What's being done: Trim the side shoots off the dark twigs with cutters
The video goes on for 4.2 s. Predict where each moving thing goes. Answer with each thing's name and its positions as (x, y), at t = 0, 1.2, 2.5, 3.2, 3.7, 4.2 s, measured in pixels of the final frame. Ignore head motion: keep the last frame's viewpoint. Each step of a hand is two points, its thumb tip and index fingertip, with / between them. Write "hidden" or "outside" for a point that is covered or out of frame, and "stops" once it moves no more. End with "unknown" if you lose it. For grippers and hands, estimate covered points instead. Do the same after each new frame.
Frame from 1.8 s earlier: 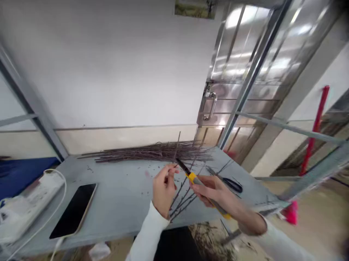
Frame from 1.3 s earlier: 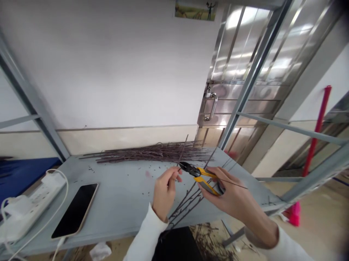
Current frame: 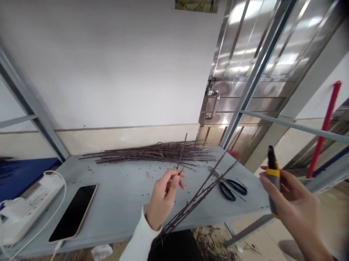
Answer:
yellow-handled cutters: (274, 178) (206, 178) stops
dark branching twig: (185, 207) (188, 214) (182, 211) stops
left hand: (178, 176)/(184, 178) (183, 179)/(190, 186) (182, 180)/(189, 188) stops
right hand: (260, 177)/(264, 170) (205, 187)/(200, 171) (204, 190)/(199, 172) (205, 187)/(200, 173) stops

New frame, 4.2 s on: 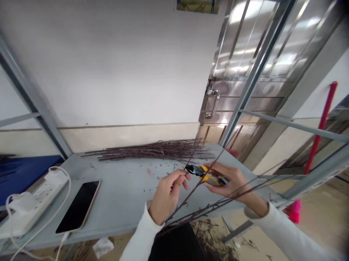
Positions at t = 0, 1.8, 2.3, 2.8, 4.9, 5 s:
yellow-handled cutters: (206, 174) (202, 181) stops
black-handled scissors: hidden (226, 181) (233, 167) (208, 173) hidden (244, 179)
left hand: (183, 175)/(190, 182) (179, 171)/(182, 171) (176, 171)/(180, 173) (176, 171)/(181, 175) (174, 168)/(176, 164) (173, 167)/(175, 161)
right hand: (204, 179)/(200, 167) (231, 185)/(231, 186) (235, 172)/(236, 167) (199, 181)/(200, 170) unknown

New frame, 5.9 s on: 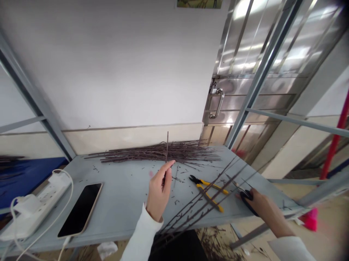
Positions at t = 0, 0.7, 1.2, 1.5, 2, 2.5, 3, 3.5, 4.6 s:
yellow-handled cutters: (206, 188) (206, 188) (206, 188) (206, 188) (212, 193) (259, 221) (229, 207) (190, 181) (209, 186)
dark branching twig: (185, 210) (185, 209) (184, 213) (190, 216) (180, 210) (182, 210) (182, 200) hidden (161, 197)
left hand: (170, 171)/(173, 163) (171, 170)/(174, 162) (171, 177)/(174, 163) (172, 177)/(173, 161) (175, 176)/(177, 163) (181, 184)/(180, 165) (178, 174)/(177, 159) unknown
right hand: (242, 195)/(248, 198) (216, 193)/(215, 187) (209, 198)/(209, 192) (208, 197)/(210, 185) (212, 197)/(212, 189) (244, 213)/(223, 201) (213, 210)/(201, 196) (177, 181)/(179, 180) (207, 197)/(197, 190)

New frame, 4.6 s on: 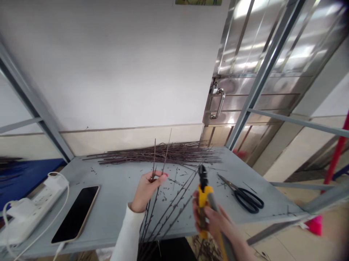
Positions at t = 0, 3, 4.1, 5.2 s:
yellow-handled cutters: (206, 199) (213, 194) stops
black-handled scissors: (243, 196) hidden (177, 147) (173, 152)
dark branching twig: (158, 203) (146, 192) (144, 188) (146, 182)
left hand: (168, 175)/(166, 179) (153, 174)/(157, 166) (150, 171)/(154, 163) (151, 165)/(154, 160)

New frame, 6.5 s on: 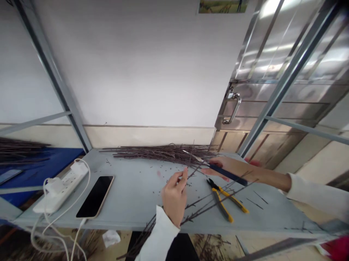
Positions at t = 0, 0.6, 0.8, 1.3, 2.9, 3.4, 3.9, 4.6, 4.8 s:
yellow-handled cutters: (222, 196) (222, 196) (222, 196) (222, 196) (222, 196) (224, 180) (219, 150) (210, 153) (205, 152)
black-handled scissors: (217, 168) (214, 163) (210, 164) (210, 163) (252, 181) stops
dark branching twig: (187, 207) (172, 193) (171, 191) (170, 189) (180, 203) (176, 206) (174, 205) (172, 208) (172, 202)
left hand: (180, 181)/(189, 169) (183, 174)/(186, 174) (184, 175)/(187, 174) (179, 170)/(181, 169) (176, 170)/(175, 168) (171, 171)/(171, 169) (172, 176)/(173, 176) (172, 173)/(172, 171) (174, 171)/(174, 170)
right hand: (202, 171)/(219, 172) (205, 170)/(215, 163) (201, 171)/(209, 163) (200, 170)/(212, 165) (224, 196)/(226, 191) (223, 180)/(218, 187) (219, 151)/(211, 154) (207, 160)/(203, 155) (201, 170)/(195, 158)

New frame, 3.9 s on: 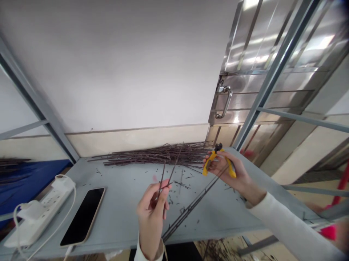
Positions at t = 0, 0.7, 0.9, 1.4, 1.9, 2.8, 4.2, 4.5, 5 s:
yellow-handled cutters: (218, 157) (207, 159) (202, 167) (198, 170) (196, 172) (188, 166) (197, 178) (197, 178) (199, 181)
left hand: (167, 187)/(168, 186) (166, 183)/(167, 179) (169, 181)/(169, 178) (167, 181)/(169, 179) (171, 183)/(173, 183) (175, 182)/(175, 181) (174, 183)/(177, 182) (175, 186)/(179, 185) (172, 186)/(176, 186)
right hand: (216, 150)/(208, 154) (204, 161)/(200, 155) (199, 174)/(191, 160) (197, 179)/(187, 163) (196, 178)/(185, 166) (187, 168)/(189, 155) (195, 183)/(195, 177) (197, 184)/(194, 176) (198, 186)/(197, 176)

